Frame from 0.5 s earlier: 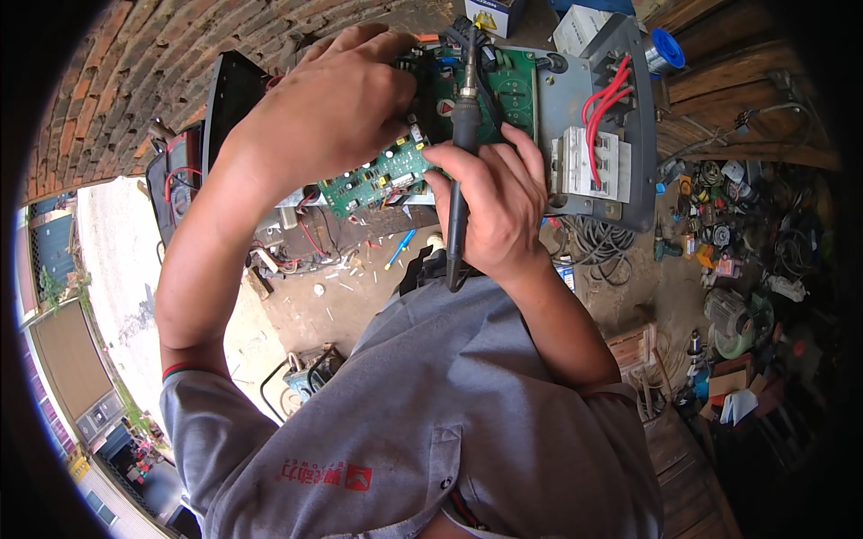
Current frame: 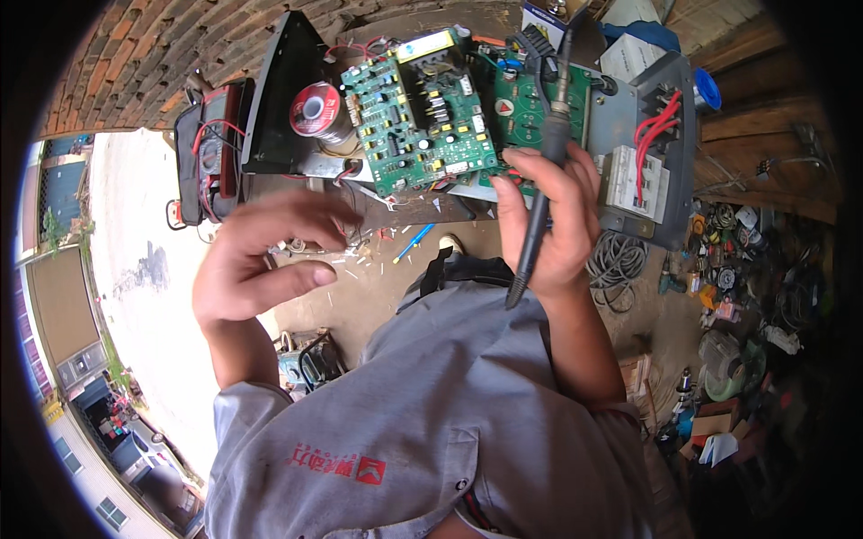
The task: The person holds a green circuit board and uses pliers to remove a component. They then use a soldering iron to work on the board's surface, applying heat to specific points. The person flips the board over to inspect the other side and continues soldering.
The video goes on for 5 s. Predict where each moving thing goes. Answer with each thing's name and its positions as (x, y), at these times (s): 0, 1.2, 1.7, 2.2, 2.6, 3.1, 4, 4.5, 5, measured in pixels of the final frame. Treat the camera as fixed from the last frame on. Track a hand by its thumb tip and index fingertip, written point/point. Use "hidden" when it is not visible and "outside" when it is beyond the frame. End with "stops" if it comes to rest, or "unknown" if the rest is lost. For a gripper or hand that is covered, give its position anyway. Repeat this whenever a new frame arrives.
black-handled soldering iron: (556, 132) (579, 219) (544, 228) (514, 215) (508, 209) stops
short piece of solder wire: hidden hidden (422, 153) (431, 136) (447, 137) (451, 135) stops
left hand: (328, 280)/(337, 250) (366, 235)/(364, 228) (389, 146)/(388, 136) (397, 143)/(392, 135) (425, 148)/(417, 142) (428, 146)/(420, 139) stops
right hand: (503, 177)/(519, 153) (540, 275)/(563, 242) (536, 275)/(559, 235) (515, 250)/(522, 223) (512, 241)/(511, 221) stops

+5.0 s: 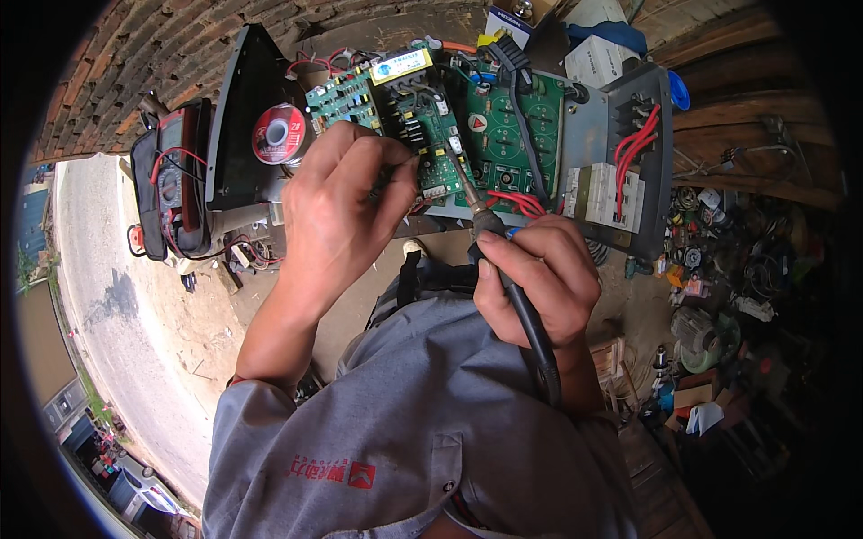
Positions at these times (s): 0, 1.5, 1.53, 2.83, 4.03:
black-handled soldering iron: (487, 225) (530, 243) (537, 245) (584, 238) (669, 152)
short piece of solder wire: (429, 154) (397, 142) (392, 149) hidden hidden
left hand: (406, 166)/(397, 157) (374, 159)/(363, 158) (372, 160)/(361, 160) (401, 131)/(415, 106) (340, 158)/(346, 138)
right hand: (490, 257)/(488, 238) (527, 284)/(537, 259) (531, 286)/(541, 259) (571, 276)/(595, 255) (667, 189)/(669, 166)

